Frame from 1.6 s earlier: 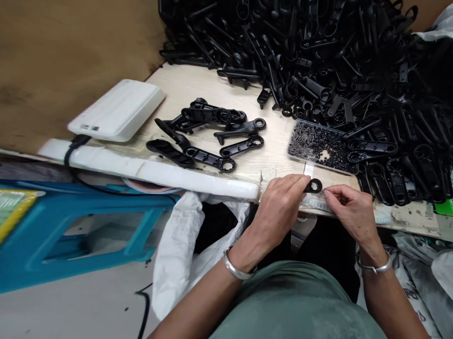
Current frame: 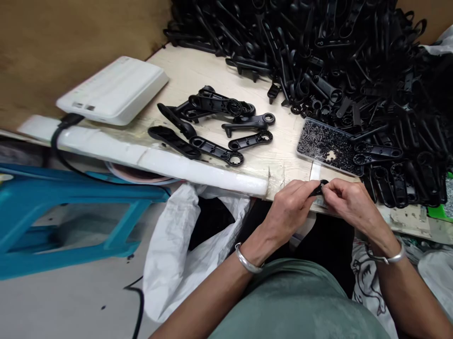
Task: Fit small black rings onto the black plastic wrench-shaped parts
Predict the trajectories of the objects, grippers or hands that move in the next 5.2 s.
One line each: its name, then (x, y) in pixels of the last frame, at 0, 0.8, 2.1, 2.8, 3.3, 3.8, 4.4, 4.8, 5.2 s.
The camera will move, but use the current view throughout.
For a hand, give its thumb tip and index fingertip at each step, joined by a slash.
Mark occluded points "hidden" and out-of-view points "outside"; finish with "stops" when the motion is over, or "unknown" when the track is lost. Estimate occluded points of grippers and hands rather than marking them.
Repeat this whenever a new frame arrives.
black plastic wrench-shaped part: (317, 189) (315, 193) (311, 180) (302, 184) (300, 182) (323, 178) (323, 178) (313, 180) (315, 179)
left hand: (312, 194)/(321, 185) (306, 193)/(321, 185) (305, 190)/(317, 171) (296, 188)/(314, 172) (297, 187)/(311, 166) (328, 170)/(333, 165) (326, 166)/(335, 169) (308, 176)/(313, 179) (313, 177)/(320, 178)
right hand: (326, 190)/(330, 203) (329, 193)/(321, 195) (343, 168)/(337, 166) (308, 183)/(309, 188) (313, 179)/(309, 180) (336, 159)/(333, 170) (346, 169)/(336, 164) (347, 170)/(339, 170) (340, 161)/(337, 165)

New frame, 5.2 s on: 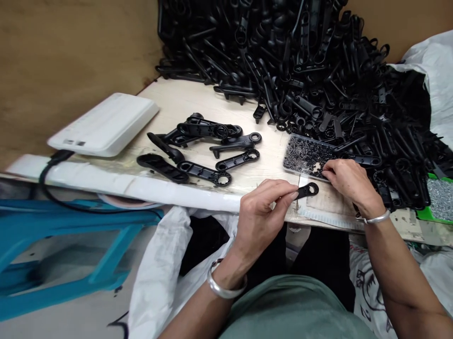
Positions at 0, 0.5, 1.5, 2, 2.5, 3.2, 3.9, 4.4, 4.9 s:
small black ring: hidden (325, 181) (314, 202) (311, 202) (313, 202) (312, 204) (318, 198) (316, 194) (314, 197)
left hand: (295, 193)/(301, 193) (310, 197)/(306, 191) (316, 207)/(313, 201) (315, 207)/(313, 202) (313, 208)/(311, 202) (316, 210)/(311, 204) (297, 204)/(305, 192) (292, 206)/(301, 195) (298, 205)/(304, 194)
right hand: (327, 171)/(324, 175) (326, 179)/(326, 181) (314, 204)/(318, 199) (313, 202)/(315, 204) (313, 203)/(314, 201) (312, 207)/(311, 205) (321, 201)/(317, 202) (323, 196)/(317, 199) (319, 200)/(313, 202)

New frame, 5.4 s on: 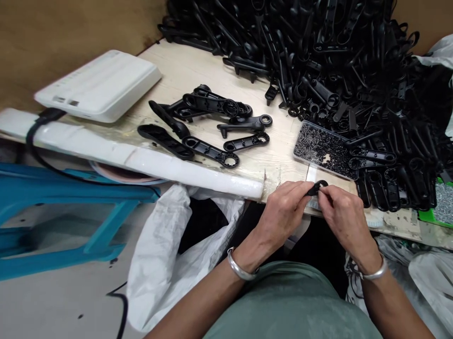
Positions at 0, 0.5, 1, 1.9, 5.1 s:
left hand: (308, 194)/(317, 188) (307, 200)/(321, 196) (303, 201)/(320, 195) (301, 201)/(311, 201) (237, 149)/(239, 142)
right hand: (322, 193)/(318, 199) (323, 190)/(322, 200) (323, 190)/(321, 199) (323, 192)/(316, 197) (385, 183)/(377, 173)

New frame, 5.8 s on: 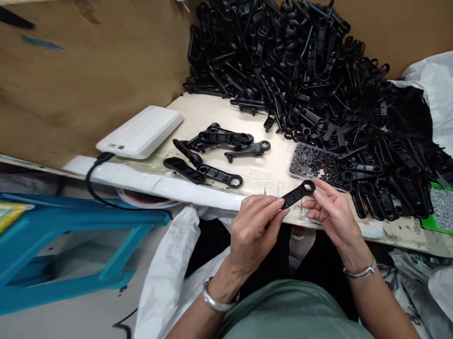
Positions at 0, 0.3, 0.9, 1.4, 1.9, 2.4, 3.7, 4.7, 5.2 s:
black plastic wrench-shaped part: (295, 195) (301, 198) (303, 202) (296, 200) (307, 202) (311, 202) stops
small black ring: hidden hidden hidden hidden hidden hidden hidden (326, 179) (320, 165)
left hand: (285, 208)/(288, 206) (290, 211)/(294, 208) (288, 214)/(296, 211) (285, 216)/(294, 214) (292, 210)/(300, 206) (298, 196)/(308, 198) (302, 156)/(304, 165) (318, 166)/(319, 163) (320, 166)/(319, 162)
right hand: (314, 192)/(312, 180) (313, 192)/(310, 188) (313, 197)/(308, 192) (308, 202)/(299, 199) (323, 201)/(319, 195) (331, 178)/(324, 180) (331, 183)/(330, 186) (325, 181)/(327, 180) (320, 160)/(321, 162)

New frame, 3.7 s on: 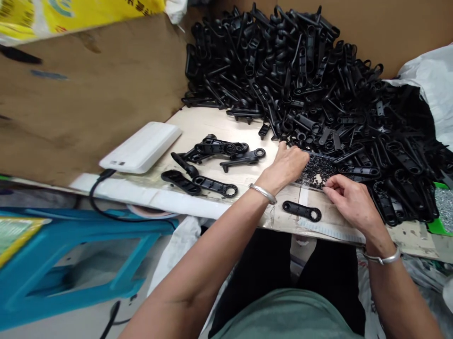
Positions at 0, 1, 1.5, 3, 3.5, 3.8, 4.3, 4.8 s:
black plastic wrench-shaped part: (302, 211) (302, 211) (302, 211) (302, 211) (302, 211) (302, 211) (301, 215) (309, 217)
small black ring: hidden (319, 186) (312, 172) (316, 199) (314, 200) (313, 194) (320, 195) (323, 220)
left hand: (297, 161)/(300, 171) (310, 173)/(311, 169) (312, 173)/(312, 169) (314, 201)/(311, 193) (314, 202)/(312, 196) (314, 200)/(311, 192) (312, 206)/(317, 196) (299, 220)/(307, 222)
right hand: (327, 188)/(326, 192) (318, 188)/(322, 186) (312, 167)/(315, 168) (315, 203)/(320, 198) (315, 203)/(314, 202) (316, 199)/(313, 199) (324, 201)/(321, 204) (328, 222)/(324, 228)

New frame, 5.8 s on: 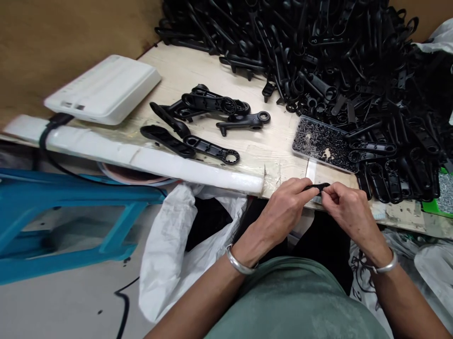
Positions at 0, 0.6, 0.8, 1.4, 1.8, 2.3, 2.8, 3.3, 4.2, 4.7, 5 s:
black plastic wrench-shaped part: (315, 188) (314, 189) (314, 189) (313, 189) (314, 187) (310, 176) (304, 173) (303, 173) (301, 170) stops
small black ring: hidden hidden hidden hidden hidden (324, 183) hidden hidden (331, 189) (324, 190) (321, 192)
left hand: (307, 194)/(320, 196) (307, 199)/(319, 198) (307, 198)/(318, 200) (307, 198)/(319, 199) (305, 194)/(320, 192) (297, 184)/(311, 180) (293, 175)/(304, 172) (293, 173)/(304, 168) (296, 180)/(298, 192) (315, 192)/(316, 197) (315, 193)/(317, 197)
right hand: (326, 193)/(325, 201) (323, 191)/(325, 203) (327, 193)/(328, 205) (326, 193)/(327, 203) (324, 187)/(325, 201) (328, 185)/(322, 186) (315, 192)/(309, 192) (331, 185)/(329, 184) (331, 190)/(330, 191) (327, 192)/(323, 190) (324, 194)/(322, 191)

